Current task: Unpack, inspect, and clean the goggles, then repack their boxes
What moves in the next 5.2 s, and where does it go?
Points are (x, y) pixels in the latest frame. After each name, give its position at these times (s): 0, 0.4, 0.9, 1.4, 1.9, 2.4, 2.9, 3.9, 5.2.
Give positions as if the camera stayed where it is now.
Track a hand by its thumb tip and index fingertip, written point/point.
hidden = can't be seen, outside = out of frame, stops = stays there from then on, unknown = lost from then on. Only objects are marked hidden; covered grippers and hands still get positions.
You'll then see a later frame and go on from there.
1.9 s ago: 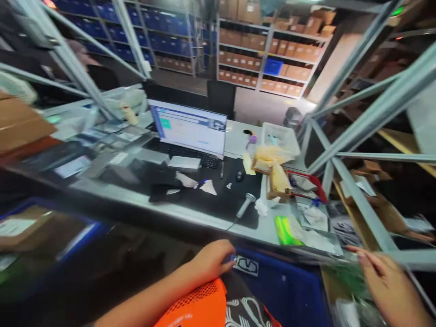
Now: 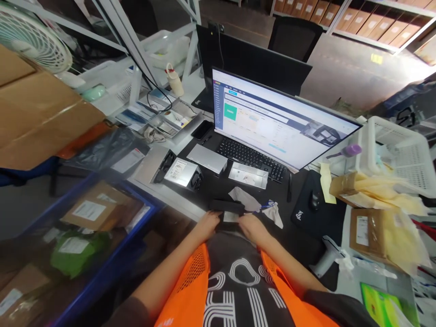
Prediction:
black zippered goggle case: (229, 213) (225, 214) (225, 214) (222, 220) (220, 214) (226, 218) (233, 222) (233, 219) (220, 207)
grey cloth pouch with blue cord: (245, 198) (240, 196) (257, 189) (204, 193) (220, 214) (227, 219) (233, 220) hidden hidden
left hand: (213, 228)/(219, 226) (213, 228)/(219, 231) (217, 227)/(220, 230) (215, 226)/(220, 226) (212, 229)/(215, 226) (215, 227)/(218, 211) (219, 231)/(232, 210) (225, 228)/(228, 207) (223, 225)/(203, 194)
right hand: (243, 224)/(236, 219) (248, 209)/(246, 194) (260, 196)/(257, 183) (203, 205)/(204, 192) (230, 215)/(222, 206) (247, 231)/(239, 227) (242, 224)/(241, 225) (245, 221)/(243, 220) (230, 220)/(236, 234)

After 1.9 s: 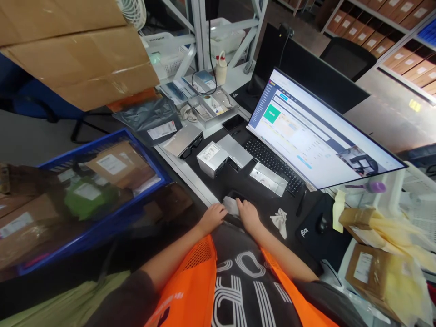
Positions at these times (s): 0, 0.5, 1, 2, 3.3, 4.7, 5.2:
black zippered goggle case: (234, 205) (239, 211) (245, 217) (245, 215) (248, 198) (303, 225) (276, 222)
grey cloth pouch with blue cord: (231, 206) (238, 213) (243, 216) hidden hidden hidden hidden
silver inner box insert: (268, 179) (268, 179) (268, 179) (268, 179) (268, 179) (270, 179) (250, 202)
left hand: (222, 217)/(226, 215) (226, 216)/(233, 202) (229, 221)/(246, 206) (236, 220)/(243, 202) (245, 216)/(229, 182) (255, 193)/(263, 180) (240, 209)/(240, 210)
right hand: (242, 210)/(236, 199) (256, 229)/(249, 223) (251, 222)/(249, 223) (254, 221)/(252, 219) (261, 212)/(258, 227) (300, 231)/(312, 219) (295, 219)/(296, 213)

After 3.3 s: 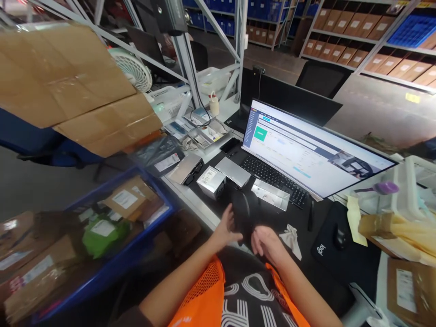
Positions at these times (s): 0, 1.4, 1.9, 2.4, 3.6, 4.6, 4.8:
black zippered goggle case: (245, 216) (309, 239) (280, 239) (264, 230) (288, 245) (281, 245) (282, 248)
silver inner box insert: (270, 194) (270, 193) (254, 221) (255, 221) (269, 231) (276, 260) (279, 263)
silver box sleeve with goggle print: (212, 182) (212, 182) (212, 182) (212, 182) (212, 208) (232, 222) (237, 225)
left hand: (245, 235)/(227, 202) (257, 210)/(263, 196) (244, 230)/(244, 230) (243, 237)/(246, 230) (195, 208)/(194, 206) (212, 210)/(212, 216) (217, 211)/(215, 215)
right hand: (256, 230)/(258, 246) (308, 247)/(319, 232) (298, 233)/(300, 227) (274, 239)/(283, 227) (282, 258)/(293, 237) (296, 272)/(289, 234) (297, 272)/(289, 235)

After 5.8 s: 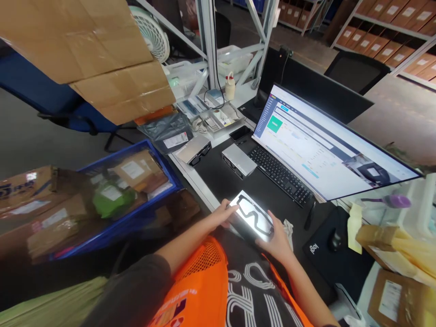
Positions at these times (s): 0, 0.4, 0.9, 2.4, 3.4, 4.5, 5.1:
silver box sleeve with goggle print: (250, 218) (235, 202) (238, 199) (240, 154) stops
silver box sleeve with goggle print: (195, 150) (195, 150) (195, 150) (194, 151) (246, 222) (241, 214) (250, 229)
left hand: (239, 206)/(233, 206) (212, 194)/(223, 201) (215, 194)/(228, 204) (194, 158)/(184, 153) (239, 231)/(238, 197) (228, 213)/(242, 198) (230, 222)/(246, 208)
right hand: (258, 239)/(267, 211) (270, 218)/(275, 201) (248, 204)/(260, 187) (255, 210)/(257, 207) (260, 227)/(267, 209) (258, 222)/(259, 230) (280, 246)/(278, 255)

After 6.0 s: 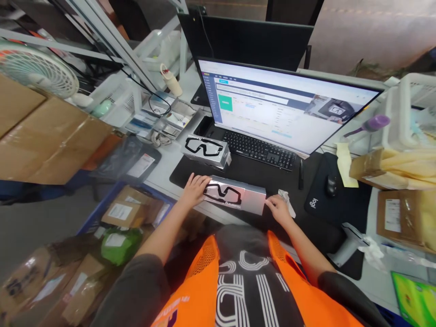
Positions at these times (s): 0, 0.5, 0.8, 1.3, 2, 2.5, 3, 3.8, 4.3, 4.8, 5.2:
silver box sleeve with goggle print: (223, 193) (209, 187) (187, 182) (184, 178) (180, 171) stops
silver inner box insert: (253, 200) (248, 195) (247, 191) (246, 189) (235, 203) (239, 210) (238, 209) (238, 210) (236, 212) stops
white paper cards: hidden hidden hidden hidden (243, 180) (243, 180) (245, 176) (240, 174) (248, 181) (250, 182) (245, 212)
left hand: (204, 192)/(210, 179) (193, 187)/(201, 173) (173, 190)/(175, 174) unknown
right hand: (265, 199)/(268, 207) (268, 198)/(269, 204) (268, 198)/(268, 202) (256, 206)/(271, 180) (257, 216)/(244, 219) (264, 219)/(255, 213) (251, 181)/(246, 177) (246, 174)/(245, 176) (255, 173)/(256, 175) (254, 187)/(256, 184) (259, 205)/(260, 214)

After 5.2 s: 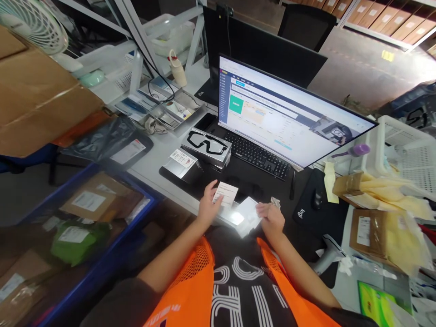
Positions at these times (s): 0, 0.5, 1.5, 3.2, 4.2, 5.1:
silver inner box insert: (233, 216) (233, 216) (232, 214) (234, 215) (234, 184) (234, 184)
black zippered goggle case: (245, 188) (245, 188) (245, 188) (238, 188) (257, 202) (248, 215)
white paper cards: (247, 216) (231, 222) hidden hidden hidden hidden
single white paper card: (225, 194) (228, 209) hidden hidden hidden hidden
left hand: (223, 196)/(221, 187) (234, 208)/(234, 213) (218, 212)/(222, 212) (220, 221)/(218, 225) (252, 216)/(246, 185) (246, 218)/(238, 191)
right hand: (259, 211)/(258, 219) (243, 225)/(238, 227) (247, 214)/(245, 211) (249, 199)/(246, 183) unknown

